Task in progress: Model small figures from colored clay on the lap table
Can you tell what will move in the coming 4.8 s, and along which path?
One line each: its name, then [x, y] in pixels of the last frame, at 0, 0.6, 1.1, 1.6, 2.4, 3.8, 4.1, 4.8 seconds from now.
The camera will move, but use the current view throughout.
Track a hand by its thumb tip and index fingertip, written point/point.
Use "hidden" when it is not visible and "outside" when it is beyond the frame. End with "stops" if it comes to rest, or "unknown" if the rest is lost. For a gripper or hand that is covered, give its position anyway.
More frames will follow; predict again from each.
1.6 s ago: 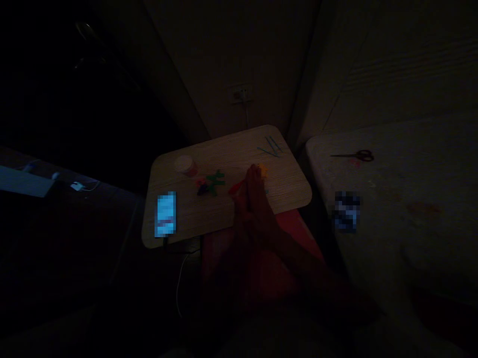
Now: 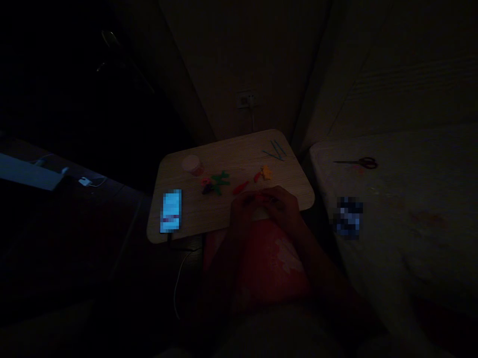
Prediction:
small red clay strip: [260, 199] [260, 200] [258, 200] [258, 200] [274, 187] hidden hidden hidden
left hand: [262, 198]/[260, 196] [264, 198]/[264, 198] [261, 197]/[261, 201] [261, 201]/[260, 203] [260, 174]/[258, 174] [261, 172]/[267, 173] [263, 175]/[264, 176] [259, 174]/[264, 172]
right hand: [261, 202]/[259, 195] [266, 201]/[261, 202] [264, 202]/[260, 202] [263, 201]/[259, 203] [276, 186]/[275, 178] unknown

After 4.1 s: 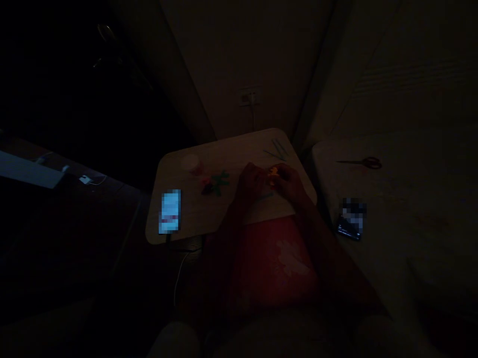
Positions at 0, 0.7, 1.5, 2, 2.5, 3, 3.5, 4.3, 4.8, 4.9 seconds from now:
left hand: [264, 175]/[265, 176] [260, 174]/[265, 172] [272, 184]/[268, 180] [267, 180]/[265, 184] [265, 182]/[264, 176] [256, 182]/[253, 170] [245, 180]/[243, 179] [259, 191]/[254, 194] [250, 186]/[250, 180] [250, 188]/[253, 180]

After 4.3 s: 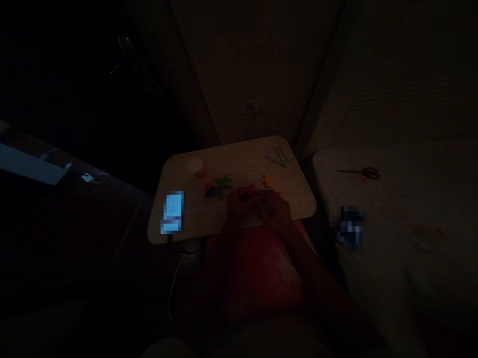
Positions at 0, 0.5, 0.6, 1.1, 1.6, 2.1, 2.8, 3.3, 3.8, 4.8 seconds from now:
long red clay piece: [248, 187] [250, 186] [250, 187] [249, 190] [248, 192] [250, 191] [255, 194] [256, 194] [258, 197] [250, 198]
left hand: [260, 196]/[255, 198] [252, 190]/[252, 184] [252, 192]/[255, 185] [254, 192]/[255, 190] [247, 191]/[251, 188] [256, 193]/[254, 184] [258, 196]/[256, 193] [261, 199]/[259, 193] [259, 197]/[260, 196] [248, 200]/[251, 198]
right hand: [259, 205]/[254, 194] [263, 199]/[262, 198] [264, 198]/[264, 196] [263, 198]/[262, 202] [269, 194]/[263, 187] [265, 196]/[265, 196] [265, 196]/[258, 190] [263, 196]/[259, 194] [262, 197]/[258, 197] [256, 194]/[254, 191]

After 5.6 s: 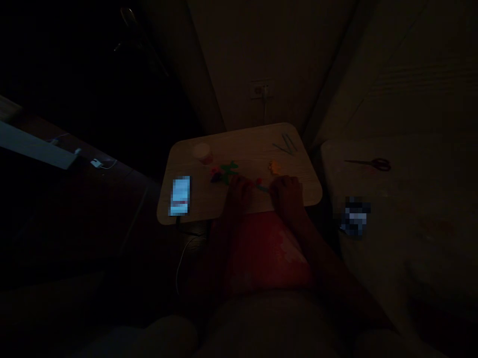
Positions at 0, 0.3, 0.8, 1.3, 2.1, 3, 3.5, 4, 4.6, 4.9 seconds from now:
left hand: [251, 185]/[254, 186] [252, 189]/[251, 185] [257, 196]/[258, 194] [247, 190]/[249, 191] [244, 190]/[244, 191] [246, 191]/[246, 193] [246, 192]/[247, 193] [246, 192]/[247, 193] [248, 193]/[250, 192] [252, 196]/[254, 194]
right hand: [272, 189]/[272, 187] [270, 187]/[268, 183] [255, 199]/[251, 196] [275, 190]/[270, 191] [293, 186]/[288, 181] [289, 188]/[284, 182] [295, 187]/[290, 179] [290, 189]/[290, 192] [287, 192]/[286, 187] [290, 196]/[287, 184]

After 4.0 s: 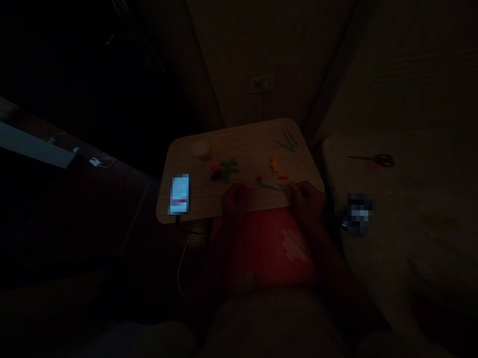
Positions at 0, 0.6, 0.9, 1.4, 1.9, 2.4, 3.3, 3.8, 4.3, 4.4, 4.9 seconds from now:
long red clay piece: [248, 190] [249, 190] [252, 192] [257, 198] [258, 196] [247, 186] [252, 192] [255, 196] [252, 194] [232, 190] [241, 189]
left hand: [246, 189]/[247, 191] [248, 190]/[251, 190] [252, 193]/[255, 191] [259, 201]/[259, 195] [253, 196]/[254, 197] [247, 187]/[249, 181] [253, 193]/[255, 188] [256, 197]/[261, 200] [246, 191]/[250, 194] [234, 186]/[239, 188] [243, 186]/[243, 184]
right hand: [291, 186]/[290, 190] [288, 189]/[287, 184] [291, 193]/[288, 181] [258, 199]/[257, 196] [273, 190]/[268, 191] [269, 191]/[263, 187] [260, 198]/[261, 183] [255, 202]/[251, 196] [264, 192]/[260, 193] [278, 182]/[273, 183] [259, 183]/[253, 176]

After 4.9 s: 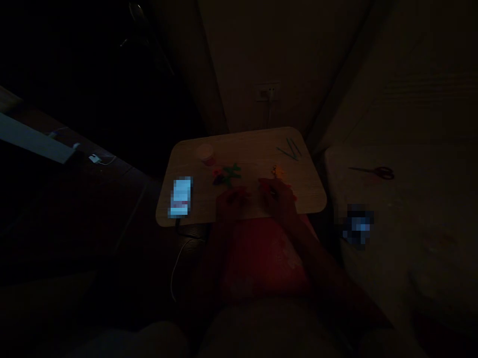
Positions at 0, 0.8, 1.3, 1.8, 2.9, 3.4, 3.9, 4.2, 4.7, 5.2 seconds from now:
left hand: [246, 192]/[245, 190] [251, 185]/[253, 191] [252, 192]/[251, 191] [248, 190]/[250, 185] [255, 202]/[253, 203] [246, 195]/[252, 190] [245, 191]/[244, 192] [250, 193]/[253, 189] [269, 184]/[266, 172] [269, 199]/[268, 190]
right hand: [262, 189]/[257, 182] [265, 186]/[262, 185] [261, 189]/[258, 187] [272, 180]/[269, 178] [252, 182]/[253, 182] [247, 182]/[243, 181] [254, 181]/[246, 175] [254, 175]/[248, 156] [198, 239]/[184, 202] [231, 192]/[238, 159]

